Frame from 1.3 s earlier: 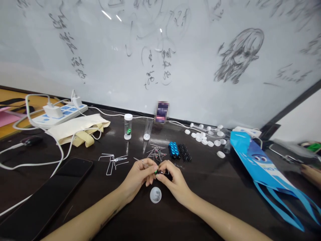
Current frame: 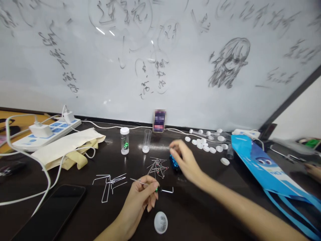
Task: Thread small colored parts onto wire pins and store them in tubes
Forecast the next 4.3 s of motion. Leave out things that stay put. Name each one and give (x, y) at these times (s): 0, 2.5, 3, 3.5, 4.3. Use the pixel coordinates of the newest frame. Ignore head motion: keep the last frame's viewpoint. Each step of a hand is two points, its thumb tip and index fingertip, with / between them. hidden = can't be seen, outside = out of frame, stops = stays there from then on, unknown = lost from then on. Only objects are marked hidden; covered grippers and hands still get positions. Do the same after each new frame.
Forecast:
wire pin with green and black parts: (156, 189) (156, 187) (152, 184) (153, 185) (158, 194)
left hand: (160, 180)/(157, 187) (155, 178)/(153, 184) (155, 178)/(153, 184) (155, 179)/(154, 184) (161, 185)/(158, 195)

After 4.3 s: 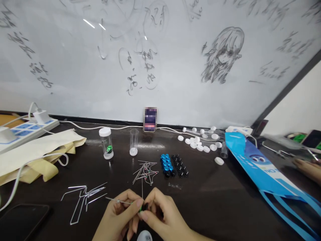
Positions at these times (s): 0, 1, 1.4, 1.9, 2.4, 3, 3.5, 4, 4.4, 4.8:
right hand: (140, 215)/(148, 213) (140, 215)/(148, 217) (141, 210)/(146, 218) (142, 210)/(146, 220) (140, 214)/(146, 212) (142, 212)/(148, 218) (143, 209)/(147, 222) (141, 213)/(145, 217) (142, 213)/(143, 218) (143, 212)/(145, 220)

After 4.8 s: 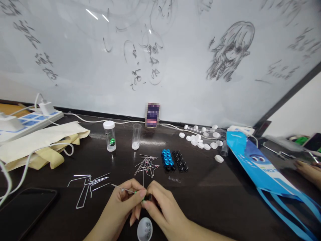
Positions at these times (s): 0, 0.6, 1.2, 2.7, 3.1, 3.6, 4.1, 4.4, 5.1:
wire pin with green and black parts: (144, 197) (144, 196) (144, 196) (146, 184) (147, 184) (147, 185) (149, 187) (149, 185) (152, 187)
right hand: (145, 200)/(146, 208) (145, 202)/(146, 207) (145, 198)/(147, 207) (152, 188)/(154, 196) (154, 187)/(156, 196) (155, 187)/(155, 197) (158, 184)/(159, 201) (158, 184)/(159, 200) (159, 185)/(158, 198)

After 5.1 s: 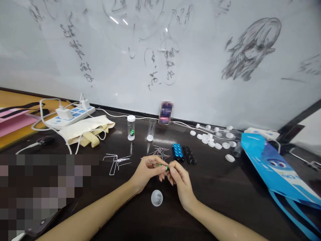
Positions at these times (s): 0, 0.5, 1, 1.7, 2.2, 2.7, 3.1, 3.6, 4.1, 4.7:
right hand: (170, 166)/(169, 176) (168, 166)/(167, 175) (170, 164)/(170, 179) (169, 163)/(167, 177) (166, 165)/(167, 174) (166, 166)/(165, 171) (167, 165)/(166, 173) (165, 166)/(165, 170) (168, 166)/(168, 178) (170, 165)/(168, 180)

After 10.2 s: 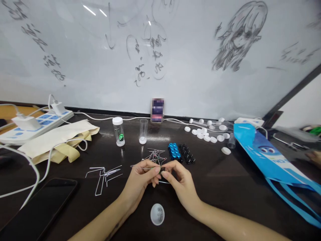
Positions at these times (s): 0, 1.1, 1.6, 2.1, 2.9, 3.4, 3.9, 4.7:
right hand: (164, 170)/(163, 171) (163, 168)/(166, 182) (163, 170)/(162, 177) (163, 169)/(166, 183) (162, 171)/(164, 180) (161, 173)/(163, 180) (163, 171)/(165, 179) (164, 170)/(166, 184)

